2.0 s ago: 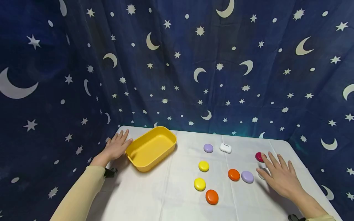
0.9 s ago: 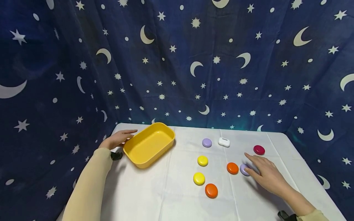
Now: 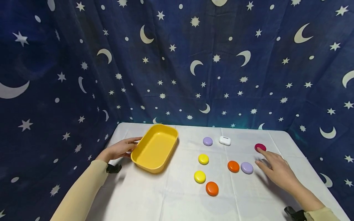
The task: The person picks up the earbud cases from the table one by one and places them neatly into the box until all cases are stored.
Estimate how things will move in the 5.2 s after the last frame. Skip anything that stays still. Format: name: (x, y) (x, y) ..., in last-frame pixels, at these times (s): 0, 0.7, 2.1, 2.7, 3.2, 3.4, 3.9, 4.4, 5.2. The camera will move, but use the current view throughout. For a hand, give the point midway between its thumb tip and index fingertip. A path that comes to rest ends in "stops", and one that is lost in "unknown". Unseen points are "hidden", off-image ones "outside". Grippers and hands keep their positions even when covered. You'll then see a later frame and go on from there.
yellow plastic box: (155, 149) (163, 154) (167, 158) stops
white oval earbud case: hidden (265, 164) (265, 164) (266, 167) (266, 167) (266, 167) (266, 167) (264, 162) (239, 147)
left hand: (140, 143) (147, 153) (152, 150) stops
right hand: (259, 156) (270, 154) (270, 164) (267, 167) (266, 168) (266, 169) (267, 169) (266, 164) (240, 149)

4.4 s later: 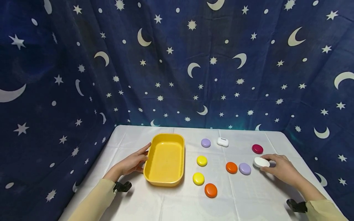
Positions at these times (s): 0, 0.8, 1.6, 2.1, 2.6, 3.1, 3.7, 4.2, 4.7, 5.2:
white oval earbud case: (262, 163) (237, 148) (194, 139) (177, 141) (173, 143) (175, 148) stops
right hand: (263, 164) (238, 150) (195, 142) (177, 143) (174, 146) (174, 143) (180, 141) (201, 142) (225, 148) (245, 149)

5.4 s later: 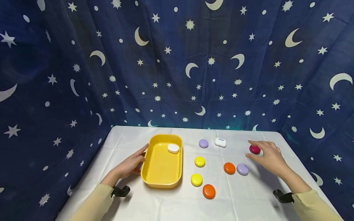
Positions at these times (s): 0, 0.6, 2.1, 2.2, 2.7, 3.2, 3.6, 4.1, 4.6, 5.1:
crimson round earbud case: (255, 149) (255, 149) (255, 149) (255, 149) (255, 148) (255, 148) (255, 148) (255, 148) (255, 149) (242, 139)
right hand: (250, 149) (257, 150) (260, 151) (260, 151) (259, 151) (259, 150) (259, 150) (259, 150) (259, 151) (244, 141)

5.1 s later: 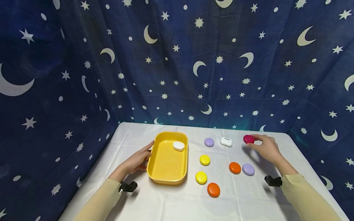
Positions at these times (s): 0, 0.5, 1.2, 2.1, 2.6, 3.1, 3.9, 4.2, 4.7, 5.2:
crimson round earbud case: (249, 139) (213, 136) (184, 139) (177, 152) (178, 155) stops
right hand: (251, 141) (215, 137) (185, 142) (177, 153) (178, 147) (182, 143) (203, 143) (211, 145) (222, 149) (236, 153)

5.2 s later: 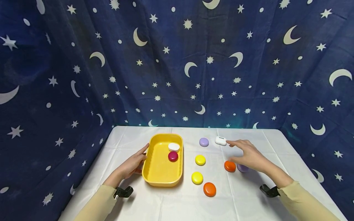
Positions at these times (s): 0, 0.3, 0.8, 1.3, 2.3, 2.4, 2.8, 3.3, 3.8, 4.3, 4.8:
lavender round earbud case: (243, 167) (243, 167) (243, 167) (243, 167) (243, 166) (243, 166) (243, 166) (243, 167) (243, 167) (241, 162) (224, 152)
right hand: (230, 151) (238, 154) (244, 160) (245, 165) (244, 168) (244, 168) (244, 168) (244, 168) (244, 168) (242, 163) (225, 153)

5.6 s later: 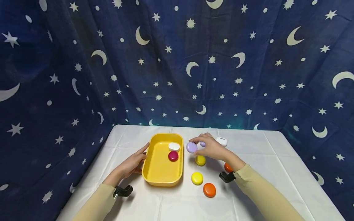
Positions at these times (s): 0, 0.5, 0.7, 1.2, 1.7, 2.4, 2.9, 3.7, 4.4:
lavender round earbud case: (191, 147) (179, 148) (175, 152) (172, 161) (173, 167) stops
right hand: (192, 149) (180, 150) (176, 153) (173, 163) (175, 156) (188, 148) (202, 146) (221, 153) (232, 166)

